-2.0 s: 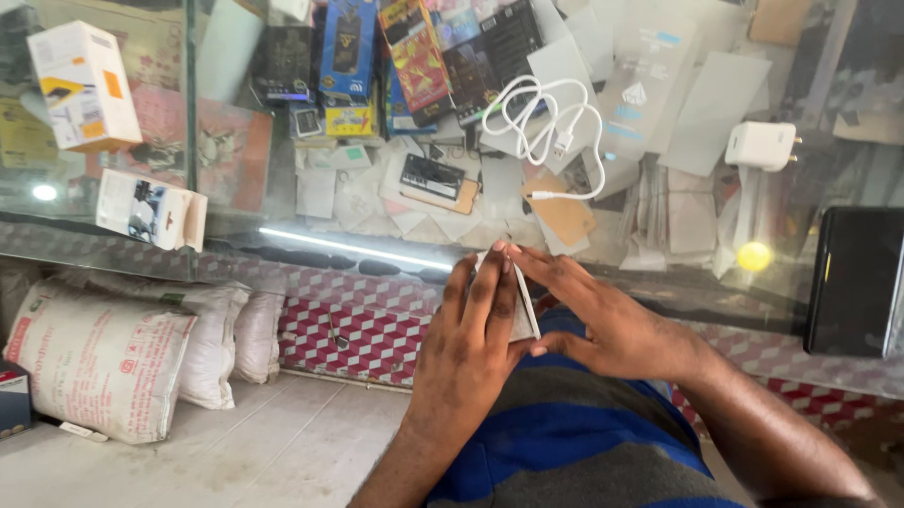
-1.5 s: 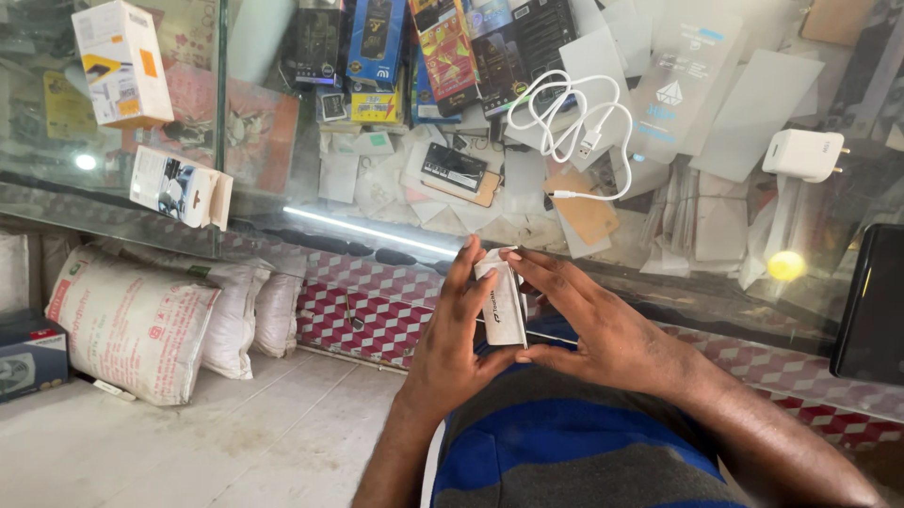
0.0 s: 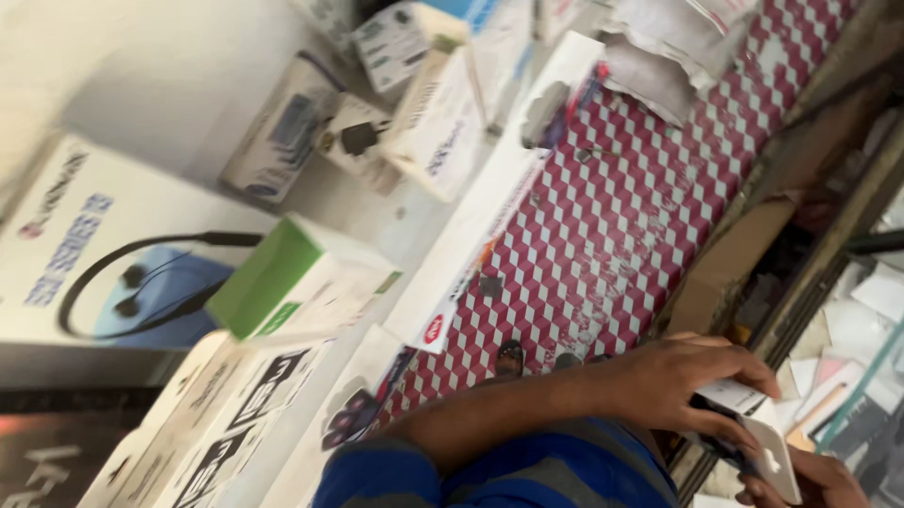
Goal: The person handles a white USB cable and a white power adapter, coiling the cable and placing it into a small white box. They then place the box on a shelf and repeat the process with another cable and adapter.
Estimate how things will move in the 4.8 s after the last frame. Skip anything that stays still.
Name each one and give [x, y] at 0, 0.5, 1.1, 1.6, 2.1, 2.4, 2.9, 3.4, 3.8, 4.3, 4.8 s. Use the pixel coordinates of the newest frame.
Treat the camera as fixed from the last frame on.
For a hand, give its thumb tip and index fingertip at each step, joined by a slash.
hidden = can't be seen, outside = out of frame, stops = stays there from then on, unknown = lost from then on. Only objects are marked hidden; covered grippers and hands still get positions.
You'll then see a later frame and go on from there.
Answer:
white Touchtek charger box: [749, 437] [626, 330] [476, 367] [475, 347] [456, 285] [446, 257] [415, 221] [411, 196] [392, 189] [392, 210] [474, 180]
left hand: [747, 447]/[771, 395] [651, 404]/[601, 333] [476, 371]/[415, 336] [490, 366]/[413, 301] [475, 306]/[419, 241] [450, 277]/[407, 228] [404, 229]/[348, 201] [409, 196]/[348, 157] [387, 197]/[330, 142] [396, 228]/[320, 175] [586, 376]/[579, 369]
right hand: [755, 467]/[757, 441] [635, 360]/[656, 358] [683, 349]/[658, 343] [533, 373]/[505, 320] [482, 271]/[447, 255] [462, 252]/[430, 228] [449, 111]/[393, 106] [467, 125]/[410, 100] [457, 183]/[404, 131] [562, 260]/[548, 216] [826, 340]/[792, 282]

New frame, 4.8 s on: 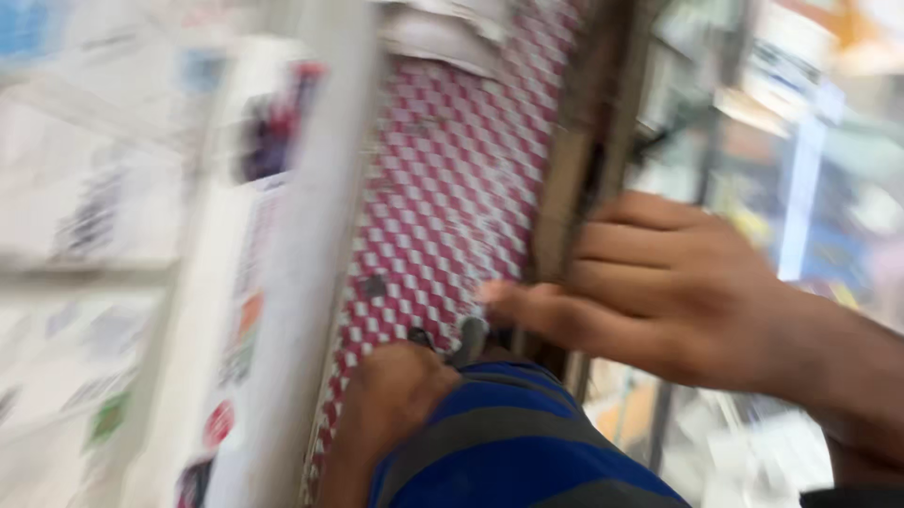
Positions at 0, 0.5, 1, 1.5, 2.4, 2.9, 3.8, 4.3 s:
white USB cable: hidden [801, 477] [801, 477] [801, 477] [729, 442] [730, 444] [741, 429] [738, 419]
left hand: [439, 379]/[432, 373] [412, 403]/[407, 411] [488, 285]/[471, 288] [813, 462]/[874, 434] [733, 428]/[726, 428] [721, 451]/[721, 424] [775, 417]/[756, 420] [780, 426]/[774, 415]
right hand: [547, 326]/[489, 296] outside outside outside [737, 471]/[756, 474] [740, 464]/[750, 469] [784, 477]/[804, 479] [763, 476]/[752, 447]

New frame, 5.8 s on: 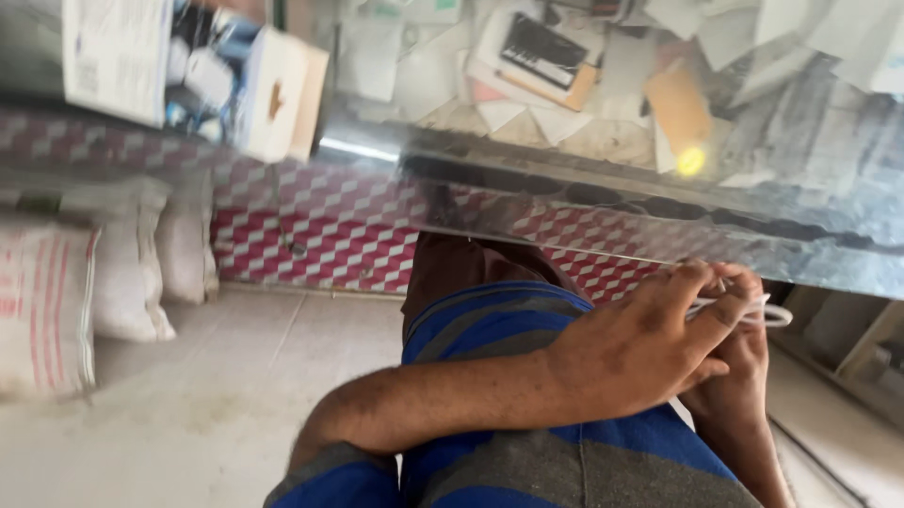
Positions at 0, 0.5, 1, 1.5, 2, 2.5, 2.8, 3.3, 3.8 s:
white USB cable: [749, 312] [705, 273] [670, 259] [671, 258] [653, 240] [669, 216] [719, 202] [700, 188] [643, 185]
left hand: [721, 375]/[746, 287] [655, 312]/[649, 279] [595, 286]/[596, 254] [640, 252]/[662, 191] [641, 229]/[662, 158] [645, 216]/[648, 203] [703, 207]/[668, 178] [741, 223]/[720, 124] [643, 204]/[678, 148]
right hand: [721, 298]/[717, 272] [752, 272]/[741, 265] [678, 245]/[672, 226] [646, 251]/[638, 225] [642, 224]/[646, 185] [660, 195]/[648, 168] [688, 232]/[677, 181] [663, 219]/[714, 88] [592, 232]/[713, 81]

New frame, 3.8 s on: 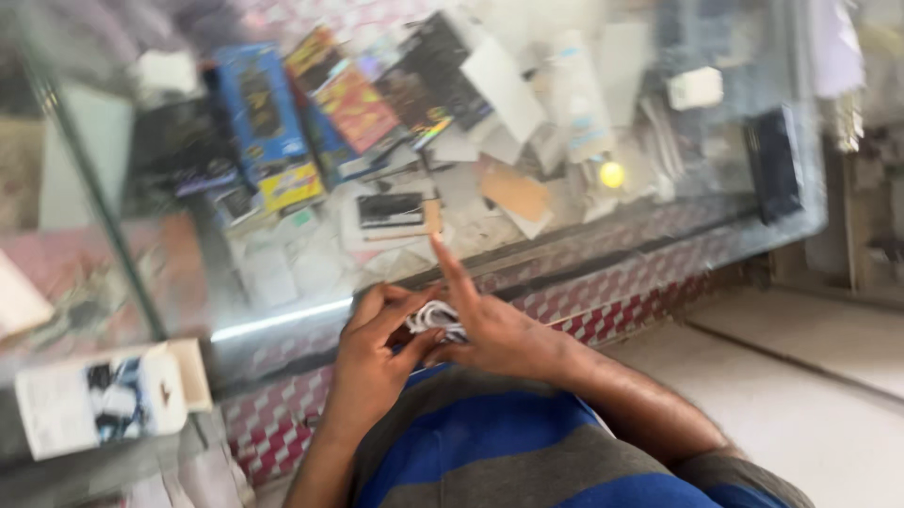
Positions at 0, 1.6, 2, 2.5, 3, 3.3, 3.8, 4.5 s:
white USB cable: [436, 320] [434, 292] [491, 265] [429, 361] [410, 367] [444, 344] [435, 334] hidden
white and blue hang-tab box: [110, 399] hidden [141, 381] [226, 372] [402, 359] [428, 339] [426, 340] [420, 325]
left hand: [441, 334]/[439, 291] [381, 319]/[356, 290] [210, 435]/[128, 378] [239, 422]/[194, 356] [421, 391]/[403, 330] [429, 378]/[396, 303] [398, 374]/[398, 288] [404, 365]/[404, 269]
right hand: [433, 361]/[439, 239] [465, 300]/[458, 288] [505, 275]/[498, 260] [458, 346]/[445, 344] [447, 345]/[435, 343] [476, 329]/[465, 330] [476, 341]/[444, 336] [453, 339]/[428, 316]

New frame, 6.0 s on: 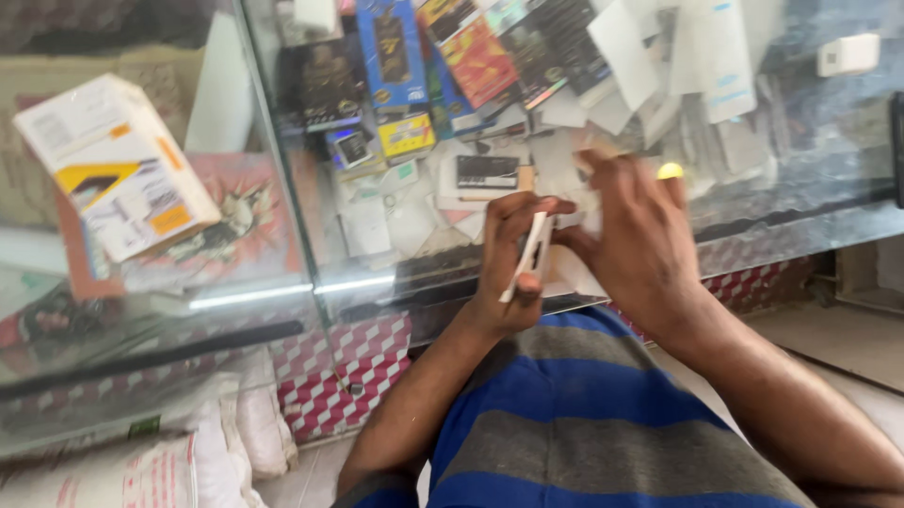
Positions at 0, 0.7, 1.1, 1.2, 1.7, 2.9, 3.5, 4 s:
white and blue hang-tab box: [540, 261] [580, 238] [605, 224] [605, 219] [607, 227] [577, 251] [576, 252] [585, 259]
white power adapter: [847, 55] [847, 55] [833, 59] [844, 53] [626, 252] [591, 260] stops
left hand: [535, 283]/[550, 199] [556, 272]/[546, 187] [595, 254]/[557, 169] [596, 248]/[557, 166] [600, 278]/[574, 177] [566, 318]/[551, 213] [557, 326]/[552, 214] [570, 326]/[566, 218]
right hand: [558, 232]/[579, 167] outside [806, 89]/[843, 30] [811, 76]/[845, 26] [632, 294]/[639, 229] [603, 297]/[599, 243] [616, 278]/[607, 245] [622, 288]/[619, 258]

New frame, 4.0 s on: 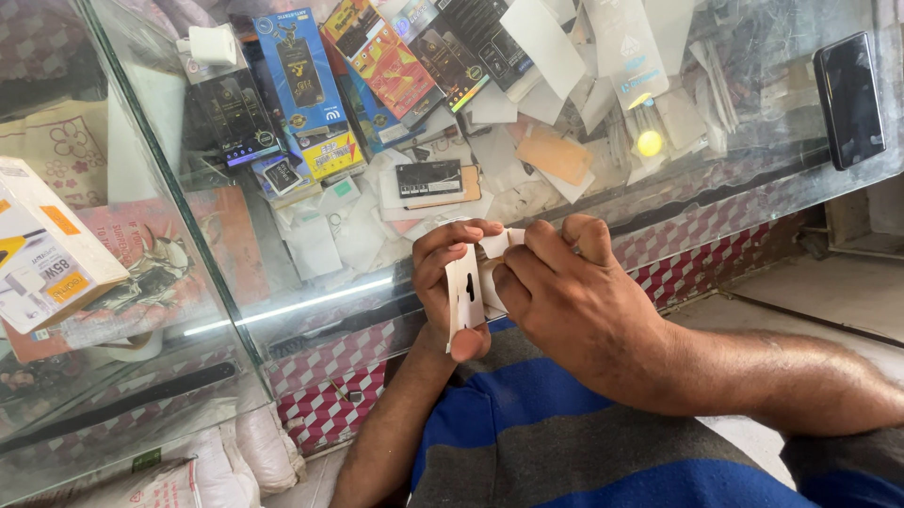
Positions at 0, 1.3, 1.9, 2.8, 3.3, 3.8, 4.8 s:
white and blue hang-tab box: [480, 285] [472, 282] [472, 279] [489, 291] [499, 283] [492, 291] [492, 298]
left hand: [467, 356]/[460, 244] [451, 351]/[463, 235] [447, 330]/[445, 226] [469, 287]/[428, 278] [477, 319]/[498, 268] [489, 319]/[474, 292] [483, 339]/[472, 328]
right hand: [527, 307]/[521, 277] [492, 296]/[489, 279] [512, 293]/[479, 270] [514, 274]/[497, 246] [528, 267]/[499, 245] [525, 289]/[498, 286] [523, 294]/[515, 283]

